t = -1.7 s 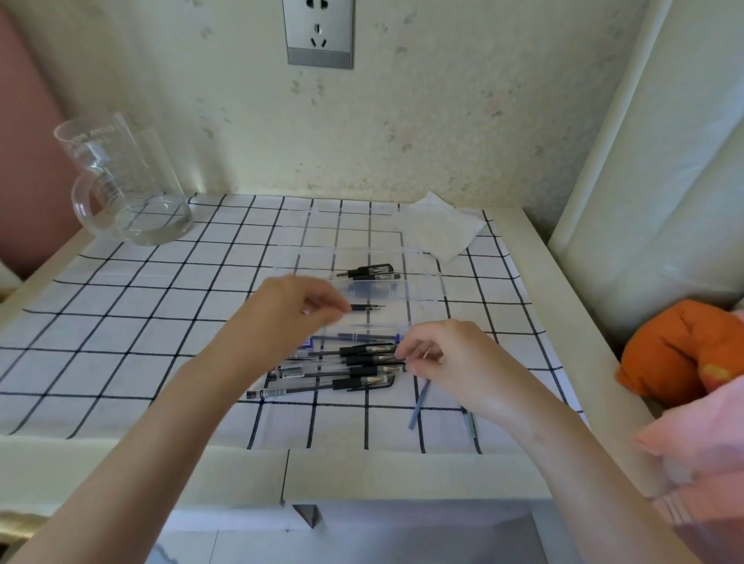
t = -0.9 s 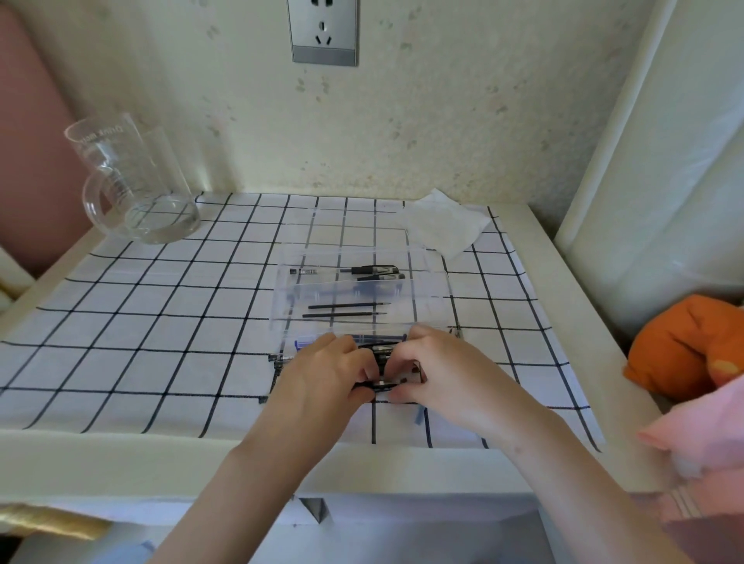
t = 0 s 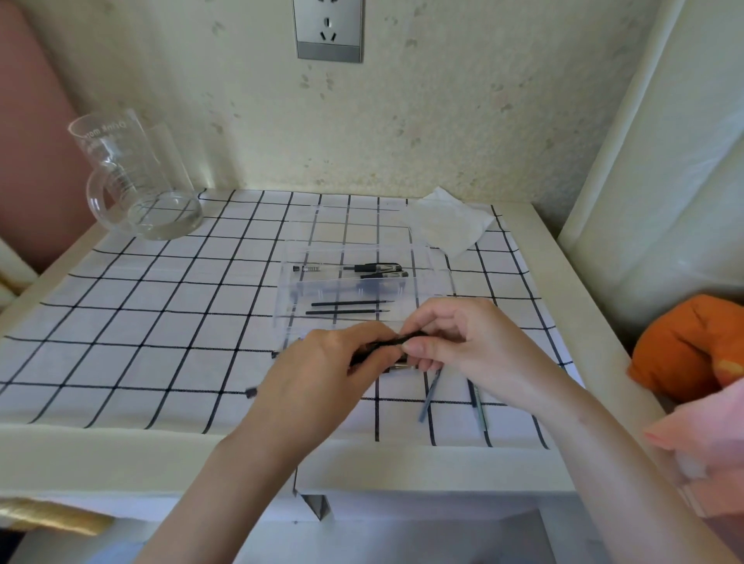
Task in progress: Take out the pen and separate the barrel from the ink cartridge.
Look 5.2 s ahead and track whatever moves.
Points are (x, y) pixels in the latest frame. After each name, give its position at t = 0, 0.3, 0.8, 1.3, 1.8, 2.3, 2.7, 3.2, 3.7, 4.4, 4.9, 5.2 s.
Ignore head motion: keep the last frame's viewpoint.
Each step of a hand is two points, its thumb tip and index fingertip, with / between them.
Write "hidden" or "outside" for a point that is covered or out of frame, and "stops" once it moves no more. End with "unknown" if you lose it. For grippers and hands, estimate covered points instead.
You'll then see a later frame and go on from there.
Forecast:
clear pen barrel with black grip: (352, 357) (328, 340) (349, 328) (351, 326) (347, 314) (339, 314) (339, 312) (328, 300) (341, 317) (331, 325) (321, 310) (320, 306)
clear pen cap with black clip: (410, 338) (420, 353) (386, 382) stops
silver cone pen tip: hidden (363, 315) (379, 296) (395, 309) (396, 296) (400, 297) (406, 294) (400, 352) (392, 392) stops
dark ink cartridge: hidden hidden hidden hidden hidden hidden hidden (374, 279) (390, 293) (469, 313) (422, 384) (422, 384)
left hand: (403, 344)/(407, 339) (368, 341)/(363, 309) (377, 328)/(379, 325) (375, 323)/(386, 309) (363, 302)/(364, 291) (378, 313)/(369, 292) (378, 321)/(369, 298) (340, 292)/(349, 290) (360, 312)/(365, 304) (351, 322)/(354, 317) (338, 306)/(342, 304) (337, 298)/(341, 298)
right hand: (404, 344)/(398, 342) (418, 358)/(418, 350) (386, 313)/(380, 309) (393, 305)/(391, 306) (396, 300)/(392, 293) (399, 302)/(392, 291) (403, 304)/(397, 291) (399, 357)/(395, 349) (385, 335)/(384, 327) (504, 264)/(501, 275) (474, 308)/(473, 320) (399, 296)/(392, 301)

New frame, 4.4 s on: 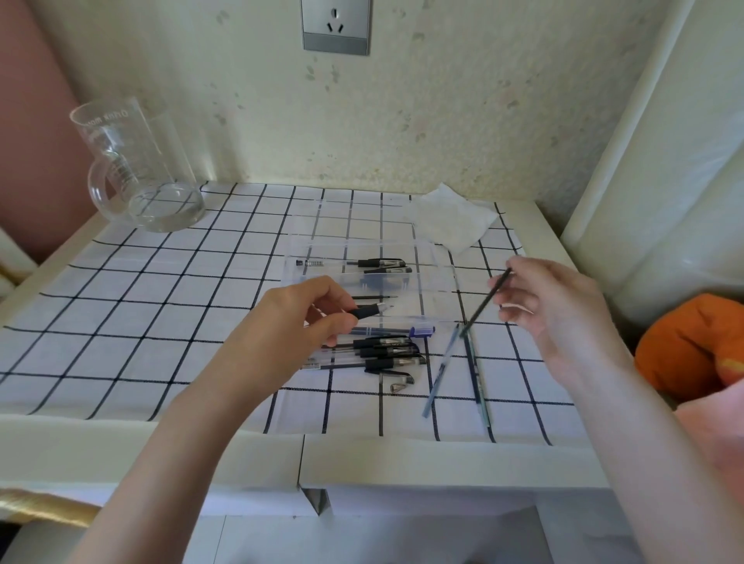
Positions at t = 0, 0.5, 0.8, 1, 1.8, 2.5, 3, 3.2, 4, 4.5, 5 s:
clear pen barrel with black grip: (337, 319) (326, 304) (326, 300) (321, 296) (318, 292) (320, 296) (330, 310) (329, 309) (334, 319) stops
silver cone pen tip: (398, 387) (398, 387) (398, 387) (398, 387) (398, 387) (398, 387) (398, 387) (398, 387) (398, 387) (385, 384) (420, 294)
dark ink cartridge: (482, 306) (441, 370) stops
black ink cartridge with clear end: (393, 309) (393, 309) (393, 309) (393, 309) (367, 317) (421, 252) (427, 250) (425, 251) (376, 289) (384, 296) (393, 303)
left hand: (357, 316)/(359, 311) (343, 300)/(348, 297) (343, 291)/(347, 292) (337, 288)/(341, 288) (334, 285)/(336, 283) (331, 287)/(335, 286) (344, 307)/(358, 291) (344, 306)/(358, 292) (356, 318)/(364, 306) (361, 322)/(371, 309) (363, 323)/(376, 306)
right hand: (510, 261)/(508, 271) (479, 304)/(477, 317) (404, 291)/(397, 296) (372, 302)/(384, 323) (361, 320)/(365, 310) (470, 218)/(464, 228) (479, 220)/(469, 229) (476, 224)/(467, 233) (387, 381)/(381, 370) (380, 387)/(380, 384) (414, 300)/(409, 286)

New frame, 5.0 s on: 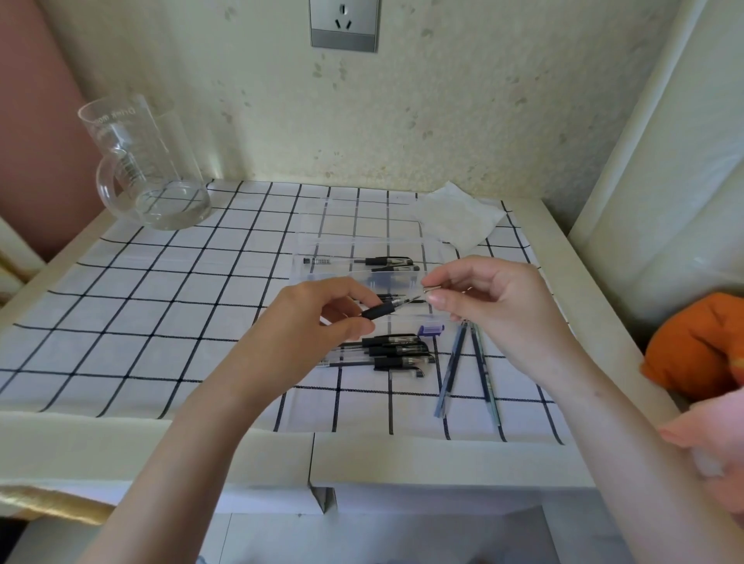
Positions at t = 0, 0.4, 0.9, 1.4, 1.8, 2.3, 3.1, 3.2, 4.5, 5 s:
clear pen barrel with black grip: (348, 321) (347, 319) (351, 320) (350, 322) (348, 323) (354, 325) (346, 307) (348, 308) (355, 311) (363, 327)
clear pen cap with black clip: (403, 369) (403, 369) (403, 369) (403, 369) (403, 369) (403, 369) (397, 369) (396, 370) (409, 304) (411, 317)
silver cone pen tip: (431, 292) (431, 293) (405, 303) (402, 307) (400, 309) (402, 308) (398, 291) (399, 293) hidden hidden
left hand: (373, 321)/(386, 304) (375, 319)/(388, 304) (383, 325)/(391, 307) (394, 324)/(390, 308) (395, 330)/(392, 302) (396, 301)/(391, 294) (374, 302)/(374, 300) (376, 305)/(374, 303) (387, 311)/(390, 305) (393, 320)/(395, 318)
right hand: (425, 298)/(421, 284) (424, 298)/(420, 285) (406, 303)/(402, 298) (402, 300)/(399, 311) (400, 298)/(396, 312) (405, 294)/(401, 311) (395, 376)/(397, 367) (393, 377)/(395, 366) (417, 291)/(407, 296) (418, 306)/(407, 309)

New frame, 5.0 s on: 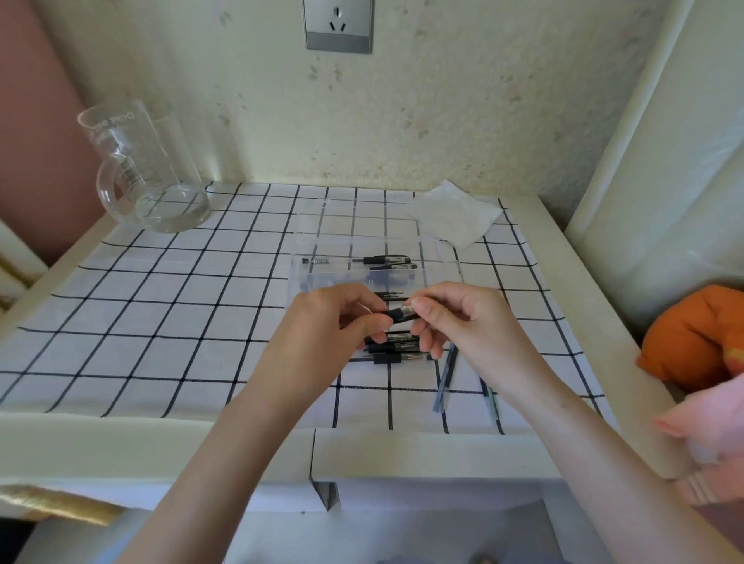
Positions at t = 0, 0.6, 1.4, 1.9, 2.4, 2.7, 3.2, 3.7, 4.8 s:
clear pen barrel with black grip: (362, 323) (355, 250) (356, 263) stops
clear pen cap with black clip: (408, 313) (384, 250) (395, 259) stops
clear pen barrel with black grip: (359, 359) (359, 359) (359, 359) (383, 363) (388, 339) (379, 336) (343, 319) (354, 337) (358, 325)
clear pen cap with black clip: (414, 357) (414, 357) (414, 357) (429, 359) (421, 335) (418, 328) (408, 383) stops
silver cone pen tip: hidden hidden hidden hidden hidden hidden (381, 295) (401, 328) (414, 310)
left hand: (391, 316)/(393, 315) (364, 257)/(365, 245) (385, 323)/(393, 326) (401, 356)/(392, 338) (412, 330)/(414, 311) (416, 326)/(415, 325) (390, 316)/(364, 300) (398, 335)/(387, 329) (395, 332)/(383, 308)
right hand: (416, 302)/(405, 306) (401, 324)/(402, 345) (427, 338)/(413, 339) (422, 365)/(416, 351) (406, 336)/(406, 339) (411, 325)/(412, 328) (392, 375)/(400, 372) (398, 324)/(396, 326) (409, 316)/(410, 307)

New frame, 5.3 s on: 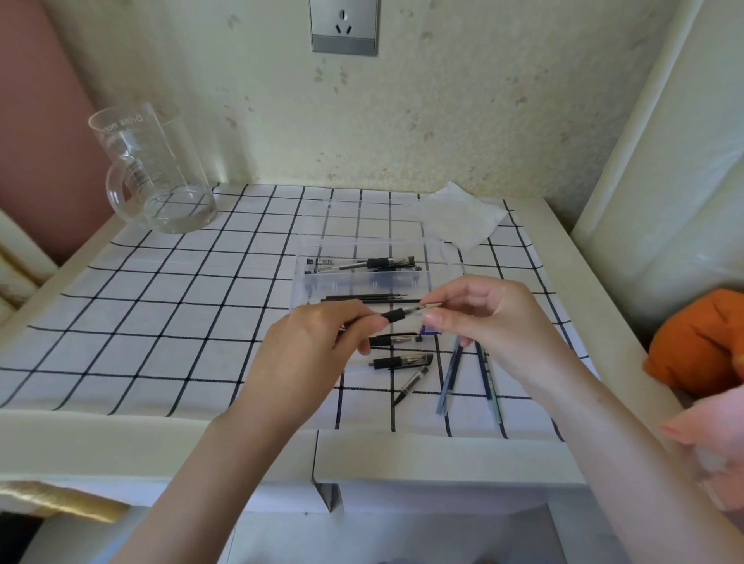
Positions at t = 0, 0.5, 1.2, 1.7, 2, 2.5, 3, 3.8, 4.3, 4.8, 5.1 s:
clear pen barrel with black grip: (363, 326) (348, 319) (364, 346) (369, 368) (368, 372) (366, 371) (365, 373) (346, 339) (349, 342) (348, 330) (335, 323)
silver cone pen tip: (431, 306) (392, 382) (404, 378) stops
dark ink cartridge: (415, 309) (398, 297) (443, 297) (484, 368) (466, 374) stops
black ink cartridge with clear end: (384, 301) (384, 301) (384, 301) (384, 301) (384, 301) (378, 305) (391, 318) (428, 260) (432, 268) (384, 298) (369, 286)
left hand: (380, 318)/(378, 332) (372, 314)/(367, 317) (391, 343)/(385, 348) (401, 370)/(397, 362) (396, 374)/(395, 366) (396, 371)/(392, 363) (396, 373)/(392, 364) (366, 331)/(375, 328) (369, 335)/(381, 331) (372, 327)/(382, 321) (360, 317)/(370, 310)
right hand: (423, 314)/(420, 304) (382, 383)/(386, 374) (483, 257)/(467, 269) (485, 317)/(488, 339) (476, 280)/(469, 292) (402, 287)/(405, 298) (395, 291)/(409, 318) (478, 222)/(461, 236) (485, 228)/(467, 244) (386, 316)/(378, 321) (403, 367)/(392, 367)

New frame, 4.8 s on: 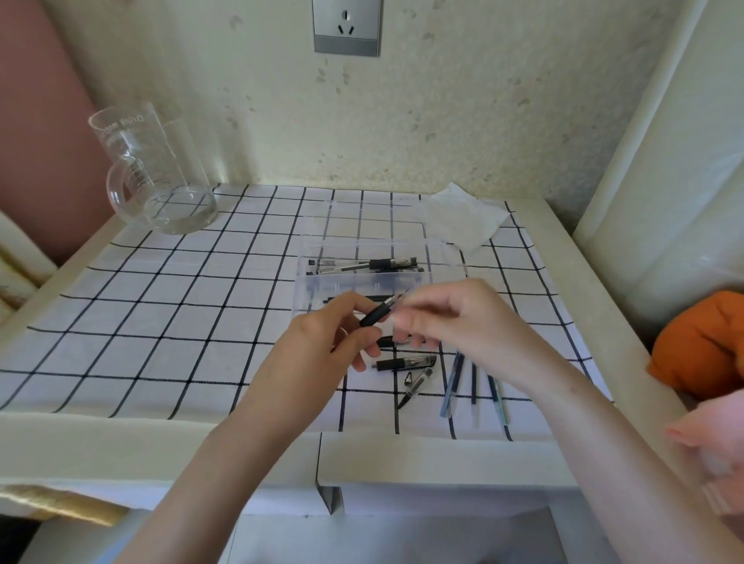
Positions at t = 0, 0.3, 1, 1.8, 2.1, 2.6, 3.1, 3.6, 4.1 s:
clear pen barrel with black grip: (352, 331) (339, 325) (342, 327) (338, 332) (345, 337) (352, 336) (355, 335) (360, 345) (356, 340)
silver cone pen tip: (408, 379) (408, 379) (392, 377) (417, 310) (407, 318) (398, 317) (399, 312) (403, 322) (407, 317)
black ink cartridge with clear end: (394, 300) (380, 287) (385, 293) (394, 312) (397, 319) hidden hidden hidden hidden
left hand: (376, 328)/(386, 322) (364, 318)/(374, 311) (366, 323)/(376, 317) (369, 332)/(379, 319) (377, 335)/(387, 326) (368, 316)/(386, 332) (379, 302)/(380, 347) (379, 331)/(388, 348) (390, 340)/(381, 330)
right hand: (390, 317)/(382, 322) (407, 368)/(395, 369) (385, 376)/(387, 375) (421, 310)/(421, 309) (410, 319)/(414, 317) (398, 316)/(398, 316) (399, 307)/(399, 312) (401, 314)/(401, 319) (403, 309)/(404, 321)

